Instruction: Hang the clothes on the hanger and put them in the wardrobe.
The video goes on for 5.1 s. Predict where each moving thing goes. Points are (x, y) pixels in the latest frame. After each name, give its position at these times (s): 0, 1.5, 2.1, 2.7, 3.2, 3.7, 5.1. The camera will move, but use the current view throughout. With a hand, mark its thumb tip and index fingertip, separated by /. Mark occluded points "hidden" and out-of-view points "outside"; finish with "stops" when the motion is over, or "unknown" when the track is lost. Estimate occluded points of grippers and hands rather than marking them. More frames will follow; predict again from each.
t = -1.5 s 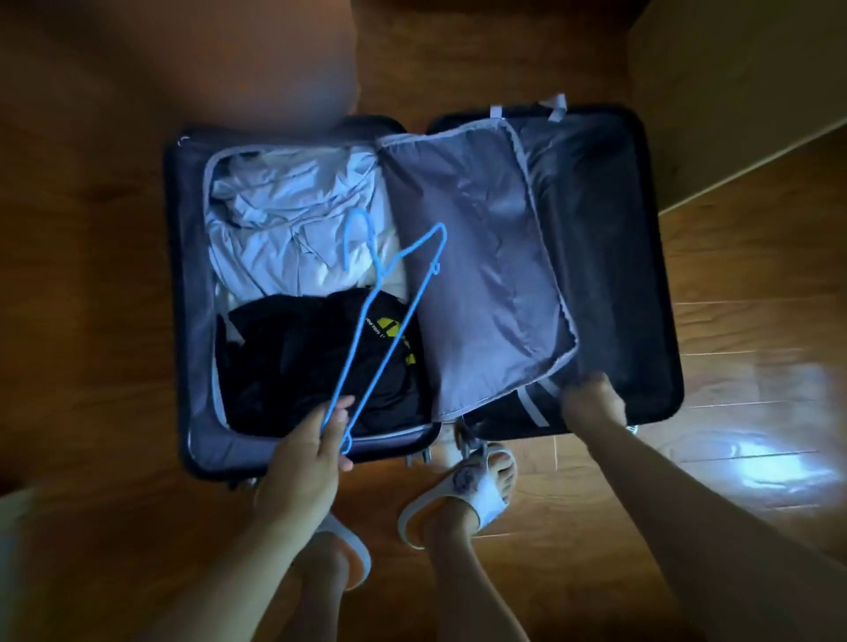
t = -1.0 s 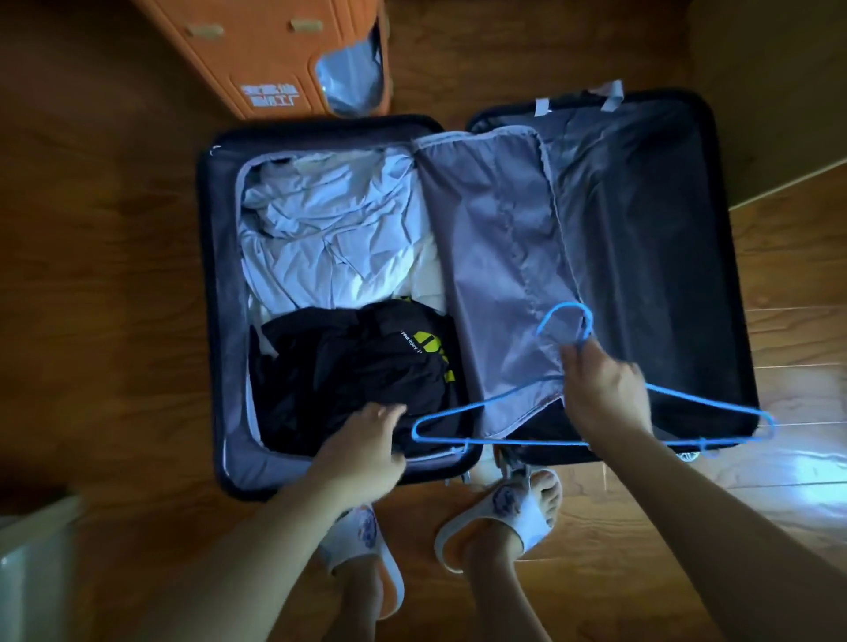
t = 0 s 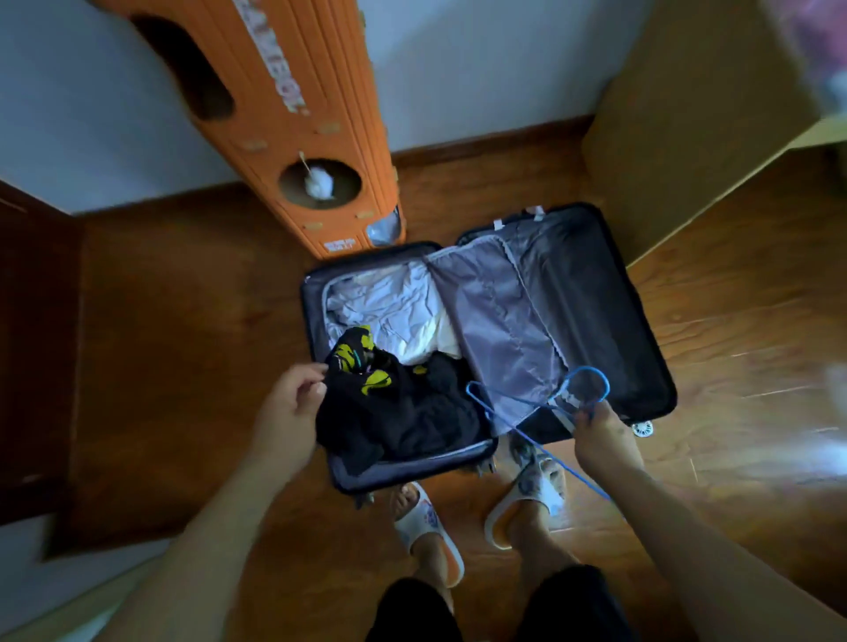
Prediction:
blue clothes hanger: (562, 430) hidden hidden hidden outside hidden hidden
black PROHIBIT T-shirt: (390, 404) hidden hidden outside outside outside hidden

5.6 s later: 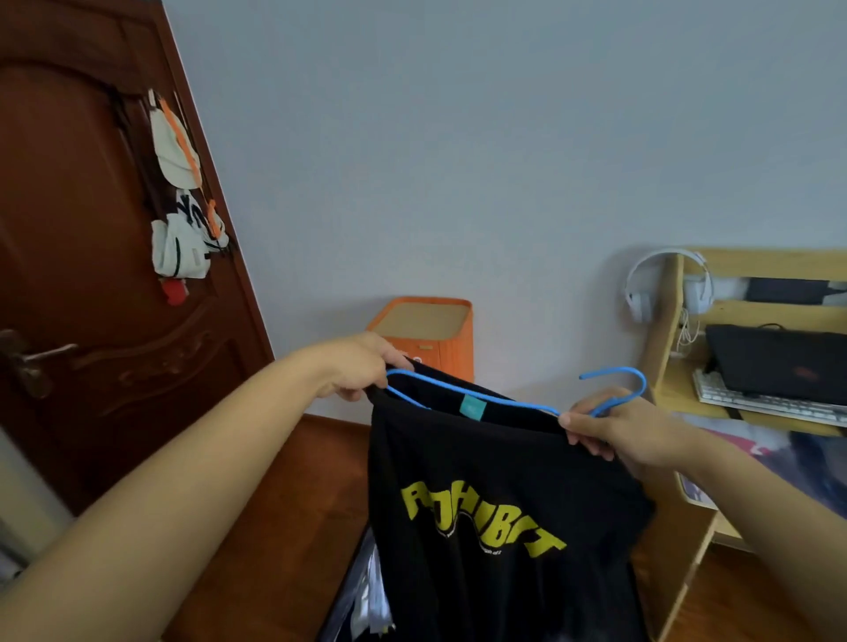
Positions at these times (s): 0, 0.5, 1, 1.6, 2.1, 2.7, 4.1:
blue clothes hanger: (529, 421) (578, 340) (555, 331) (467, 324) (430, 323) (436, 329) (404, 322)
black PROHIBIT T-shirt: (490, 523) (535, 496) (530, 509) (471, 491) (446, 466) (446, 476) (407, 475)
left hand: (370, 379)/(415, 374) (446, 309)/(445, 317) (458, 341)/(438, 364) (433, 308)/(416, 321) (388, 305)/(377, 311) (397, 365)/(383, 368) (182, 339)/(195, 365)
right hand: (556, 414)/(579, 445) (562, 323)/(588, 343) (536, 311)/(563, 329) (566, 357)/(575, 375) (575, 296)/(551, 292) (494, 316)/(512, 327) (411, 295)/(433, 304)

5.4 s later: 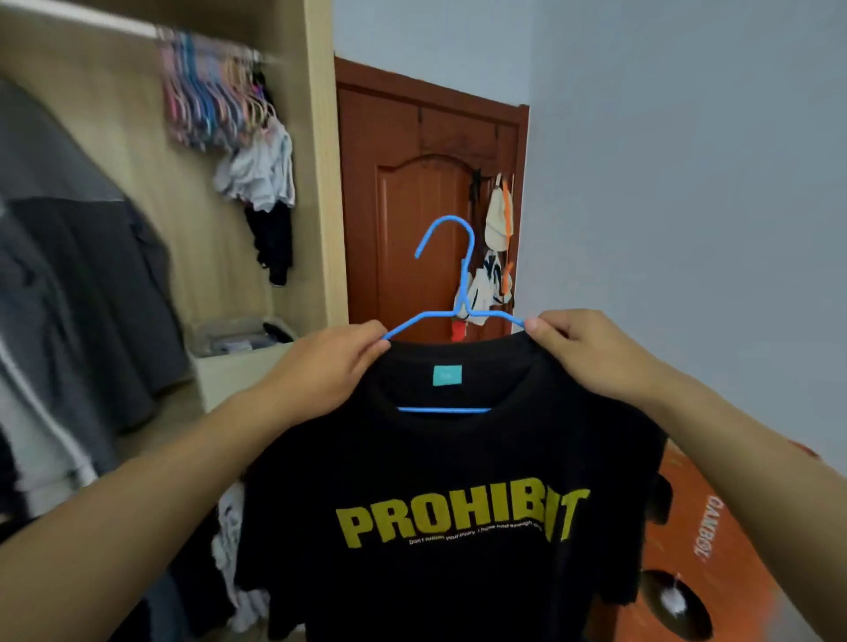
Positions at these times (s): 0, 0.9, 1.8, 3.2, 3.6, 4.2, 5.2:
blue clothes hanger: (458, 338) (252, 166) (80, 62) outside stops
black PROHIBIT T-shirt: (457, 510) (286, 357) (135, 198) (44, 206) stops
pink clothes hanger: hidden hidden hidden hidden hidden (49, 63) outside
left hand: (386, 341)/(376, 356) outside outside outside outside outside outside
right hand: (526, 322)/(541, 356) (345, 62)/(264, 144) outside/(76, 46) outside (158, 89)/(165, 84) (87, 67)/(90, 62) (20, 65)/(24, 67)

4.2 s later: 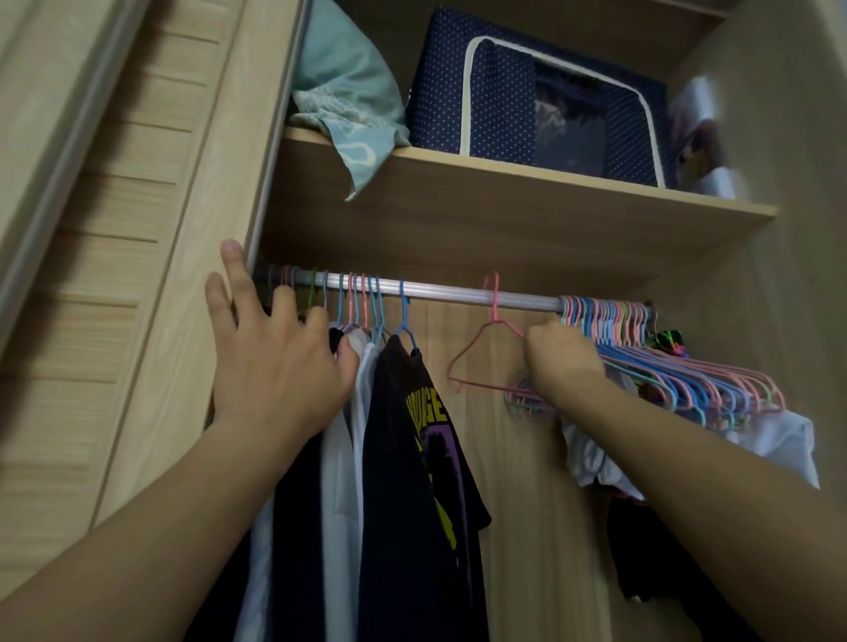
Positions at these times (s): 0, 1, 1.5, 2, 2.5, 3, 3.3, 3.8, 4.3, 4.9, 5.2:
pink clothes hanger: (500, 351) (474, 342) (662, 480) hidden hidden hidden hidden hidden hidden hidden hidden
left hand: (344, 332)/(293, 338) (203, 436)/(233, 379) (526, 631)/(524, 568) unknown
right hand: (549, 353)/(543, 345) (516, 364)/(510, 363) (752, 539)/(744, 533) unknown

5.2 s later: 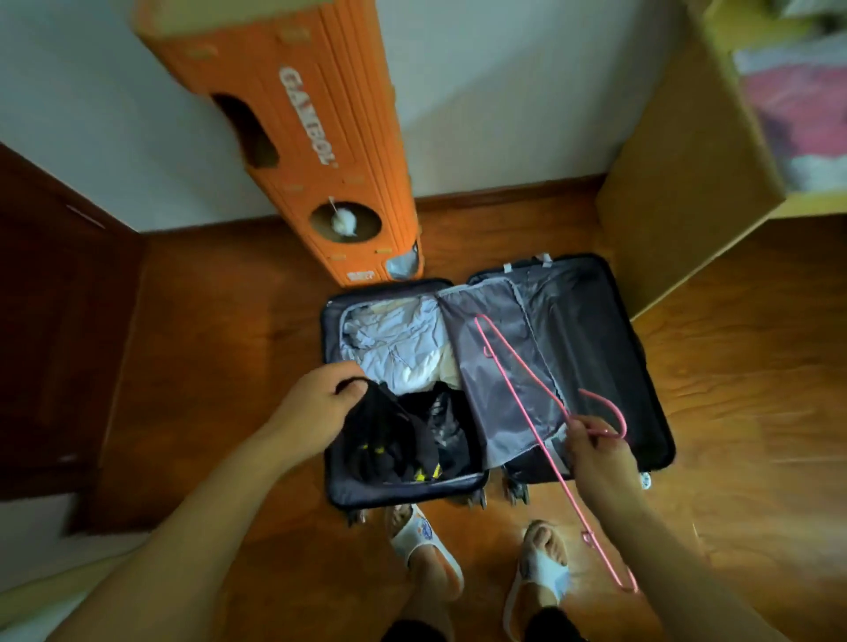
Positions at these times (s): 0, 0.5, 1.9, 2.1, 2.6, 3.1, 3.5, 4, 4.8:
pink clothes hanger: (556, 437) (817, 357) hidden hidden hidden hidden hidden hidden hidden
black GENUINE long-sleeve shirt: (390, 437) (322, 342) (628, 384) (627, 406) (512, 466) (593, 503) (581, 482) (707, 441) outside
right hand: (572, 420)/(560, 427) (623, 382)/(588, 299) unknown

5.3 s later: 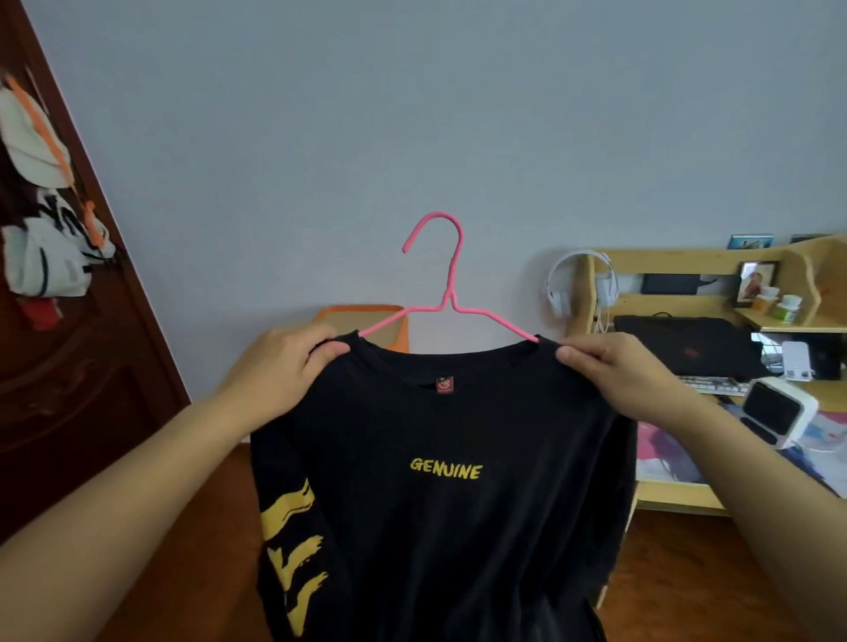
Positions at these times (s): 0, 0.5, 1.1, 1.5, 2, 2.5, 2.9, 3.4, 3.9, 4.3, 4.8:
pink clothes hanger: (447, 328) (404, 326) (464, 296) (421, 324) (277, 316) outside hidden hidden hidden hidden hidden
black GENUINE long-sleeve shirt: (443, 490) (417, 486) (443, 456) (462, 468) (309, 484) outside hidden hidden hidden hidden hidden
left hand: (349, 341)/(335, 357) (307, 346)/(304, 352) (262, 374)/(263, 400) (351, 348)/(346, 358) (178, 329)/(171, 335) outside unknown
right hand: (557, 349)/(553, 375) (523, 330)/(509, 309) (526, 294)/(529, 297) (487, 314)/(487, 315) (390, 263)/(362, 287) outside unknown

